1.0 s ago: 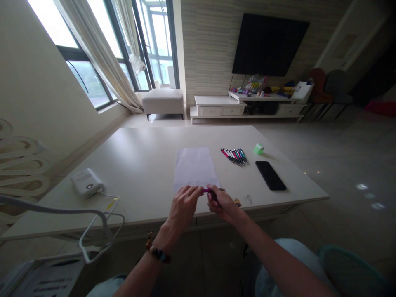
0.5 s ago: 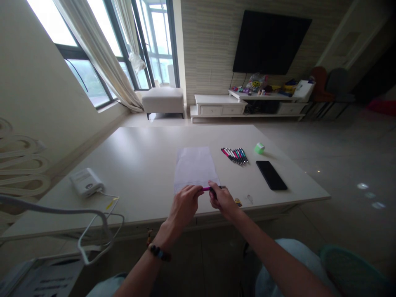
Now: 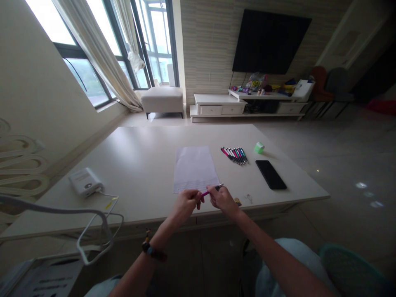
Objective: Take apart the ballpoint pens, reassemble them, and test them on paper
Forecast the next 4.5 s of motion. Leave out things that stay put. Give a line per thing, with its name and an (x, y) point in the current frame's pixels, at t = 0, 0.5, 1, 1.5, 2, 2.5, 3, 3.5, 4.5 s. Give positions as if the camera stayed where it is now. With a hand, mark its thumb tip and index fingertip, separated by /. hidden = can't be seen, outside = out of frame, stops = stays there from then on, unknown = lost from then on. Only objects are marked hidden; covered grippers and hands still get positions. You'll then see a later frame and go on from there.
magenta ballpoint pen barrel: (205, 194) (200, 194) (200, 192) (200, 193) (200, 193) (198, 193) (198, 193) (198, 196) (195, 204)
black pen grip with silver tip: (217, 187) (210, 193) (207, 192) (207, 194) (208, 192) (206, 191) (207, 186) (211, 183) (214, 189)
left hand: (202, 194)/(203, 204) (193, 196)/(196, 200) (195, 192)/(199, 193) (196, 193)/(198, 196) (195, 194)/(198, 197) (196, 193)/(197, 197) (202, 192)/(201, 197) (204, 194)/(204, 201) (200, 198)/(200, 203)
right hand: (207, 186)/(216, 198) (201, 192)/(205, 194) (205, 187)/(206, 194) (205, 188)/(205, 195) (204, 191)/(204, 192) (207, 186)/(208, 189) (212, 179)/(210, 182) (215, 177)/(214, 181) (212, 191)/(213, 183)

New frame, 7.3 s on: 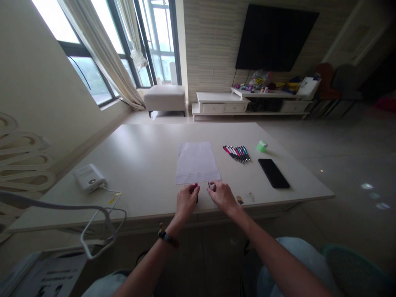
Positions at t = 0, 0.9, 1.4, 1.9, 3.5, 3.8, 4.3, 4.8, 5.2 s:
magenta ballpoint pen barrel: (196, 187) (199, 193) (199, 193) (199, 193) (206, 195) (203, 194) (207, 195) (207, 197) (204, 196)
thin pen ink refill: (209, 186) (213, 190) (213, 190) (213, 190) (212, 191) (215, 180) (219, 175) (214, 185) (211, 185)
left hand: (199, 186)/(199, 189) (178, 202)/(173, 204) (185, 211)/(182, 210) (197, 203)/(192, 205) (207, 198)/(206, 202) (208, 198)/(205, 203) (208, 202)/(207, 202) (207, 203)/(209, 201) (207, 195)/(210, 200)
right hand: (209, 189)/(209, 185) (236, 203)/(239, 198) (234, 209)/(236, 198) (233, 208)/(236, 198) (216, 203)/(215, 200) (215, 194)/(216, 194) (213, 184)/(212, 189) (209, 187)/(209, 193) (206, 191)/(204, 194)

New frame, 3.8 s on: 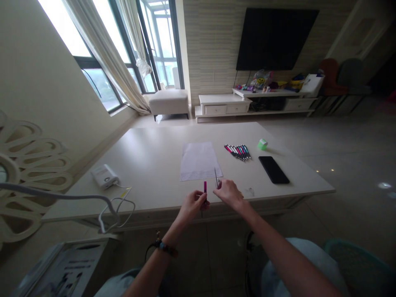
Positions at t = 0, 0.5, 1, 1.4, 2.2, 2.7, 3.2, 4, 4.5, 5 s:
magenta ballpoint pen barrel: (205, 189) (208, 189) (208, 191) (205, 190) (196, 185) (199, 188) stops
black pen grip with silver tip: hidden hidden hidden hidden hidden hidden hidden (222, 174) (217, 172) (209, 178)
thin pen ink refill: (216, 177) (219, 171) (214, 180) (211, 180) (200, 177) (204, 182) (204, 183) (205, 182) (208, 181) (205, 184)
left hand: (209, 192)/(207, 197) (209, 195)/(208, 196) (208, 196)/(210, 195) (208, 188)/(211, 193) (198, 183)/(201, 189) (202, 186)/(204, 194) (203, 187)/(204, 194) (202, 186)/(203, 193) (204, 186)/(206, 193) (205, 187)/(206, 190)
right hand: (216, 189)/(217, 189) (213, 179)/(212, 183) (210, 181)/(210, 187) (206, 184)/(205, 188) (216, 184)/(215, 184) (212, 169)/(212, 170) (205, 179)/(206, 177) (222, 173)/(222, 166) (218, 169)/(220, 163) (213, 173)/(214, 170)

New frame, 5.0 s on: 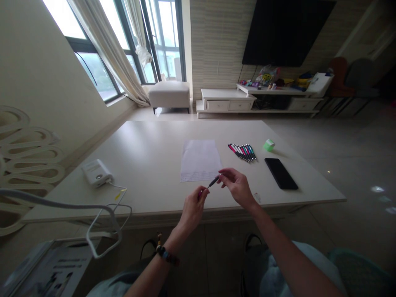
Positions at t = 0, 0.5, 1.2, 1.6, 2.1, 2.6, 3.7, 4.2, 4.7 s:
magenta ballpoint pen barrel: (204, 191) (203, 191) (209, 187) (211, 186) (211, 187) (211, 186) (210, 184) (239, 169) (241, 168)
black pen grip with silver tip: (213, 181) (212, 186) (217, 184) (219, 183) (217, 184) (217, 184) (198, 176) (228, 180) (229, 179)
left hand: (208, 191)/(209, 195) (209, 192)/(209, 193) (214, 190)/(214, 188) (216, 187)/(216, 185) (216, 189)/(217, 187) (215, 188)/(216, 186) (205, 175)/(208, 179) (230, 207)/(234, 209) (217, 197)/(218, 190)
right hand: (219, 176)/(219, 173) (218, 182)/(218, 187) (222, 179)/(225, 191) (223, 177)/(227, 191) (222, 180)/(227, 191) (221, 181)/(227, 192) (209, 190)/(208, 180) (245, 157)/(246, 164) (250, 156)/(248, 162)

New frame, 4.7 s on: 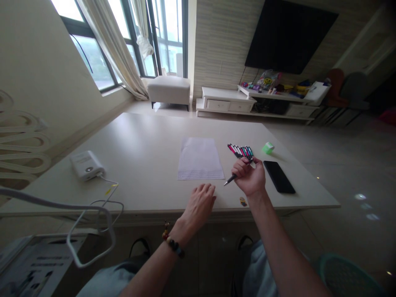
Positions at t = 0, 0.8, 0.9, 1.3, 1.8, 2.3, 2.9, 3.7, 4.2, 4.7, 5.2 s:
magenta ballpoint pen barrel: (242, 169) (221, 169) (219, 166) (218, 162) (219, 163) (221, 161) (223, 159) (235, 160) (231, 150) stops
black pen grip with silver tip: (230, 180) (212, 176) (209, 171) (208, 165) (209, 169) hidden hidden hidden hidden (236, 159) (236, 159)
left hand: (215, 197)/(216, 190) (215, 204)/(209, 184) (216, 204)/(209, 183) (217, 200)/(209, 182) (214, 193)/(209, 180) (214, 193)/(209, 180) (213, 192)/(208, 180) (211, 193)/(214, 180) (214, 204)/(221, 190) (205, 191)/(207, 192) (209, 205)/(206, 212)
right hand: (252, 157)/(250, 163) (223, 155)/(215, 166) (222, 153)/(213, 165) (210, 158)/(208, 161) (211, 163)/(208, 168) unknown

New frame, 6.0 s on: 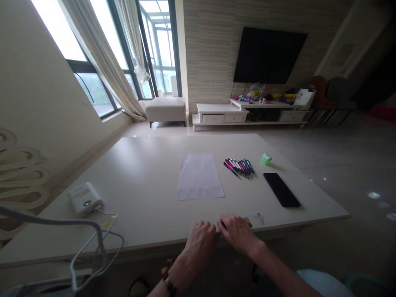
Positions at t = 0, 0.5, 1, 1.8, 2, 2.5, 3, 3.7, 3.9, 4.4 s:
bunch of colored ballpoint pens: (241, 167) (241, 167) (241, 167) (240, 165) (238, 165) (236, 163) (239, 166) (189, 181) (176, 181) (148, 176)
left hand: (216, 233)/(214, 238) (204, 212)/(202, 198) (214, 209)/(212, 199) (227, 245)/(234, 238) (227, 247)/(236, 239) (227, 248)/(234, 237) (216, 216)/(219, 210) (183, 189)/(192, 182) (170, 184)/(179, 176) (143, 175)/(150, 172)
right hand: (221, 222)/(222, 228) (219, 229)/(220, 233) (217, 225)/(220, 228) (239, 174)/(254, 164) (232, 170)/(247, 159) (232, 167)/(240, 161) (233, 167)/(235, 167) (176, 184)/(186, 170) (161, 186)/(174, 166) (142, 185)/(153, 163)

